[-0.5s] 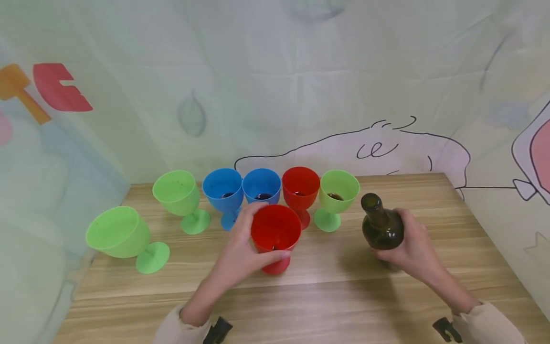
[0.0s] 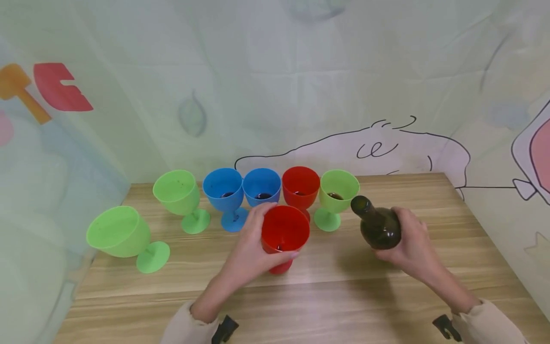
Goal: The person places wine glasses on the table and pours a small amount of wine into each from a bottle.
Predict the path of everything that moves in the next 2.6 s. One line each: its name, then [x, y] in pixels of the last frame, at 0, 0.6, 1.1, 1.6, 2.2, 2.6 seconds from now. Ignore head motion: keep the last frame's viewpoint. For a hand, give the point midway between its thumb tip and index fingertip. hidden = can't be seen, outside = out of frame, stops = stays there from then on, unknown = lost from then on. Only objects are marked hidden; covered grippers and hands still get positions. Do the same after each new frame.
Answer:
dark green wine bottle: [381, 228] [393, 233] [401, 230] [409, 227] [414, 223] [418, 220]
red plastic goblet: [284, 238] [298, 239] [301, 241] stops
left hand: [277, 226] [291, 228] [294, 232] stops
right hand: [369, 231] [371, 232] [374, 228] [379, 225] [378, 223] [380, 218]

